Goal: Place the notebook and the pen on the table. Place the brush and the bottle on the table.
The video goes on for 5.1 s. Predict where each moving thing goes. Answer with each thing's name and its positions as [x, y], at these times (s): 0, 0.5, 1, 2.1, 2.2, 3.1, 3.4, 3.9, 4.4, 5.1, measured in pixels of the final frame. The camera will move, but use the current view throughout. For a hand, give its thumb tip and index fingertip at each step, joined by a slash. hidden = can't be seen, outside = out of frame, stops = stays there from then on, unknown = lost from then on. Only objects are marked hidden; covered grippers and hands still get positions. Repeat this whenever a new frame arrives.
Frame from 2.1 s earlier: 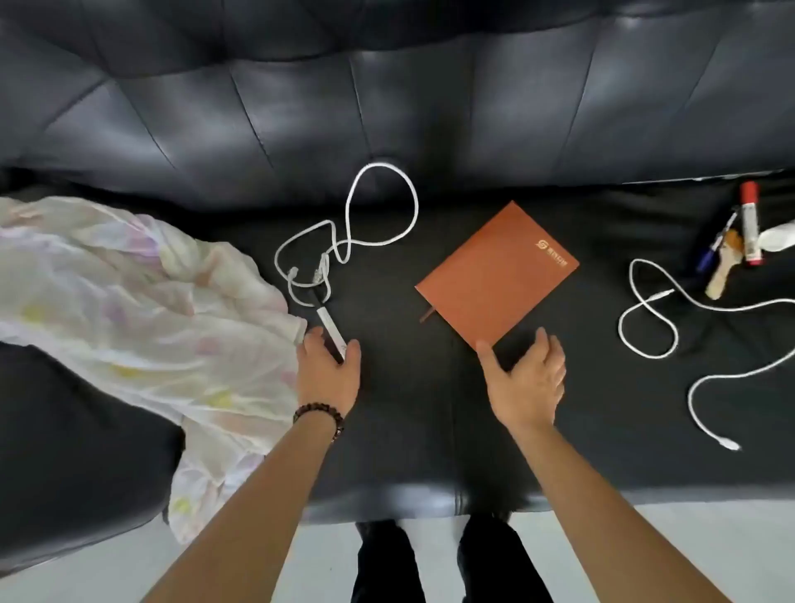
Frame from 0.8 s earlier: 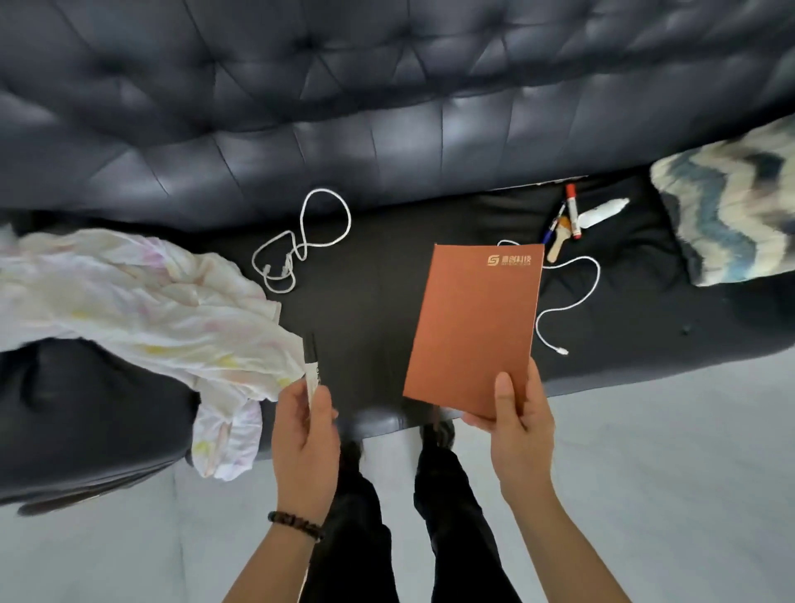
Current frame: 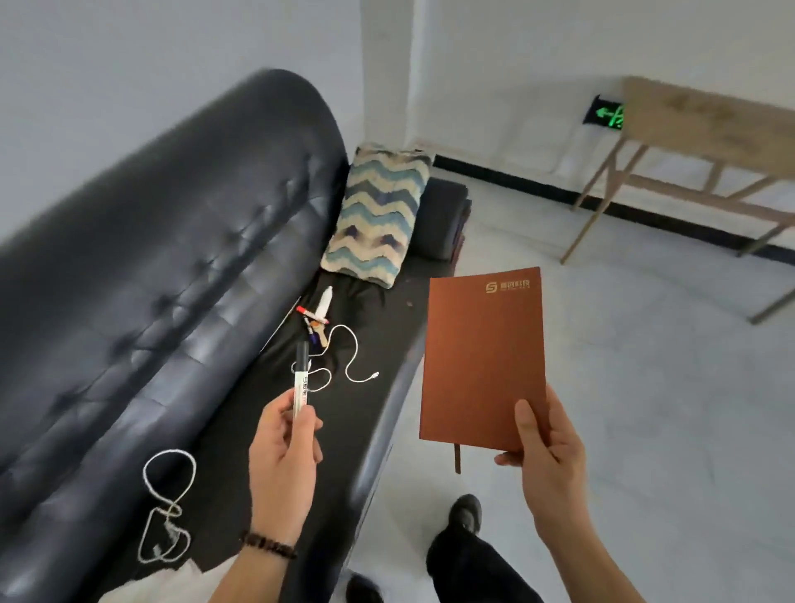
brown notebook: [484, 361] [742, 305] outside outside outside outside outside outside outside outside
white pen with black cap: [301, 383] [594, 266] [697, 216] outside outside outside outside stops
left hand: [308, 406]/[312, 393] [600, 288]/[591, 278] [698, 230]/[695, 226] outside outside outside outside outside outside outside
right hand: [525, 402]/[532, 372] [756, 354]/[768, 335] outside outside outside outside outside outside outside outside

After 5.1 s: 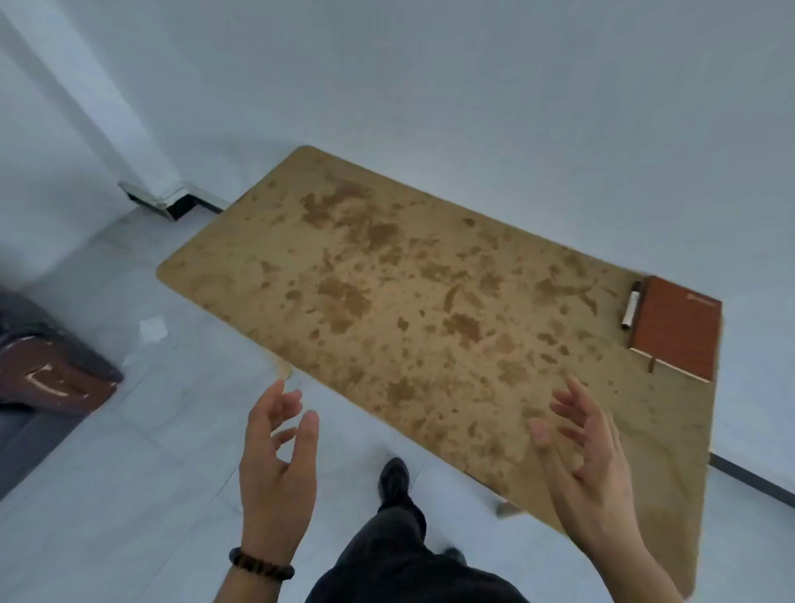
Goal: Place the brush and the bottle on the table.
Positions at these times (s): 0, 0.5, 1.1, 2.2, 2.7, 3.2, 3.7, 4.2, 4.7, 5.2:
left hand: [309, 414]/[289, 382] outside outside outside outside outside outside outside outside outside
right hand: [535, 430]/[564, 379] outside outside outside outside outside outside outside outside outside

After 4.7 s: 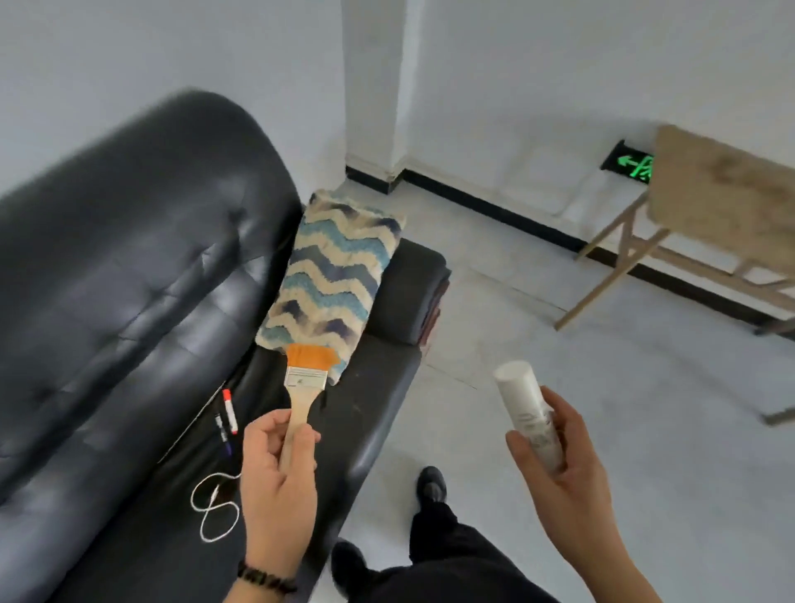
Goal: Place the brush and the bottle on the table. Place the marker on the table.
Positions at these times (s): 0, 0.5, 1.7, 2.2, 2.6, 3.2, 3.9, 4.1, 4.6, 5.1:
wooden brush with orange bristles: [302, 395] [712, 370] outside outside outside outside outside outside hidden hidden
white spray bottle: [530, 414] outside outside outside outside outside outside outside hidden hidden
left hand: [304, 428]/[301, 418] [701, 398]/[693, 381] outside outside outside outside outside outside outside outside
right hand: [509, 439]/[538, 394] outside outside outside outside outside outside outside outside outside

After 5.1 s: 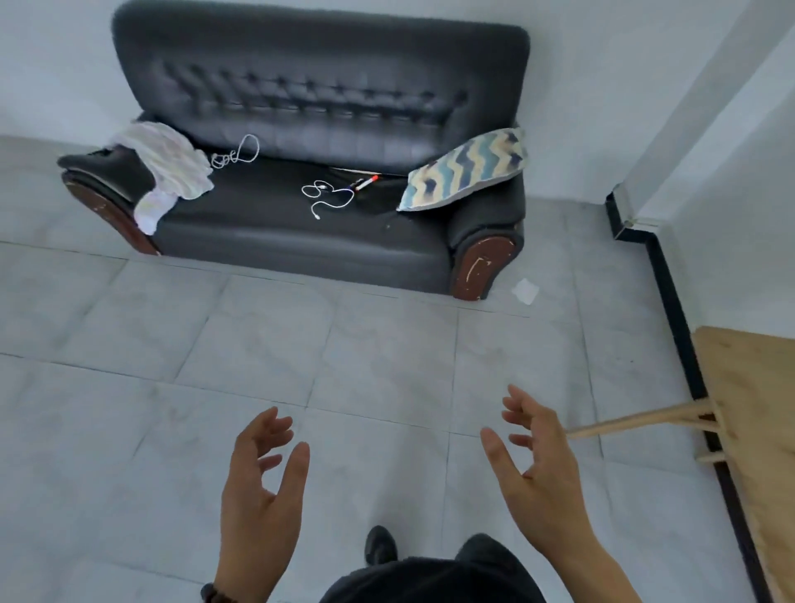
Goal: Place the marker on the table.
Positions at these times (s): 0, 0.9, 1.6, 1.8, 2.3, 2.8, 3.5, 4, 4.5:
blue marker: [354, 184] [354, 184] [354, 184] [354, 184] [354, 184] [337, 154] [276, 6] [306, 33] [339, 148]
red-capped marker: [366, 183] [366, 183] [366, 183] [366, 183] [366, 183] [368, 167] [330, 41] [289, 100] [298, 236]
left hand: [304, 448]/[285, 413] [186, 102]/[175, 91] [268, 72]/[272, 66] [302, 108]/[305, 108] [350, 187]/[346, 186] [333, 162]/[333, 162] [268, 22]/[267, 13] [293, 40]/[302, 42] [327, 161]/[327, 153]
right hand: [485, 436]/[506, 391] [277, 124]/[287, 105] [316, 89]/[326, 77] [338, 125]/[345, 116] [357, 180]/[364, 176] [362, 171]/[361, 163] [316, 54]/[326, 31] [279, 114]/[285, 91] [288, 242]/[297, 233]

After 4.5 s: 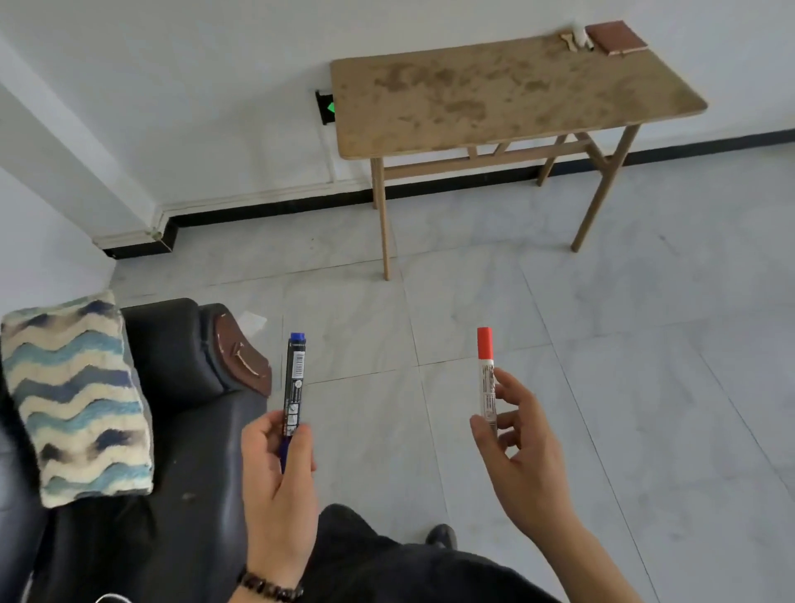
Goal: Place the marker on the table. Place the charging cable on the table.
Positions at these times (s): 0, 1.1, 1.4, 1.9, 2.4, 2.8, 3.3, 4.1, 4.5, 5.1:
blue marker: [293, 395] [559, 39] outside [572, 7] [567, 28] [573, 34] [574, 34] [574, 34] hidden hidden
red-capped marker: [487, 380] [646, 66] [643, 9] [617, 12] [594, 32] [587, 40] [588, 42] [588, 42] hidden hidden
left hand: [304, 426]/[301, 417] [563, 49]/[561, 43] outside [574, 17]/[573, 15] [570, 32]/[565, 34] [575, 44]/[568, 38] [595, 7]/[582, 11] [609, 29]/[586, 28] [666, 188]/[666, 188] [638, 450]/[651, 477]
right hand: [473, 421]/[490, 376] [631, 83]/[658, 49] [638, 22]/outside [615, 15]/[619, 1] [594, 31]/[594, 28] [593, 41]/[590, 38] [625, 15]/[621, 15] [616, 12]/[599, 7] [625, 117]/[598, 106] [503, 321]/[466, 324]

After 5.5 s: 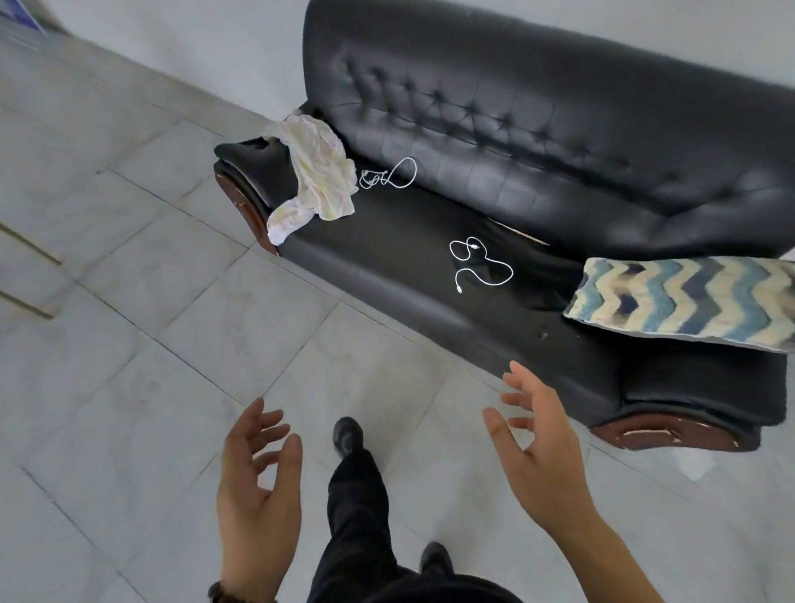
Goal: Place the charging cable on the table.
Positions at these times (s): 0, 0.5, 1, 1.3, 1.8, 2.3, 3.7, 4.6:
thick white cable: [386, 177] [386, 177] [386, 177] [386, 177] [386, 177] [390, 202] [406, 60] [563, 518]
thin white charging cable: [479, 262] [479, 262] [479, 262] [479, 262] [479, 262] [469, 252] [385, 172] outside
left hand: [293, 440]/[269, 403] [314, 155]/[308, 128] [372, 118]/[375, 100] [389, 151]/[389, 142] [393, 183]/[389, 171] [388, 206]/[392, 206] [397, 92]/[399, 75] [496, 537]/[498, 530]
right hand: [492, 414]/[509, 371] [423, 197]/[440, 157] [429, 151]/[447, 140] [429, 178]/[445, 176] [458, 226]/[484, 241] [434, 233]/[448, 238] [379, 146]/[379, 124] outside

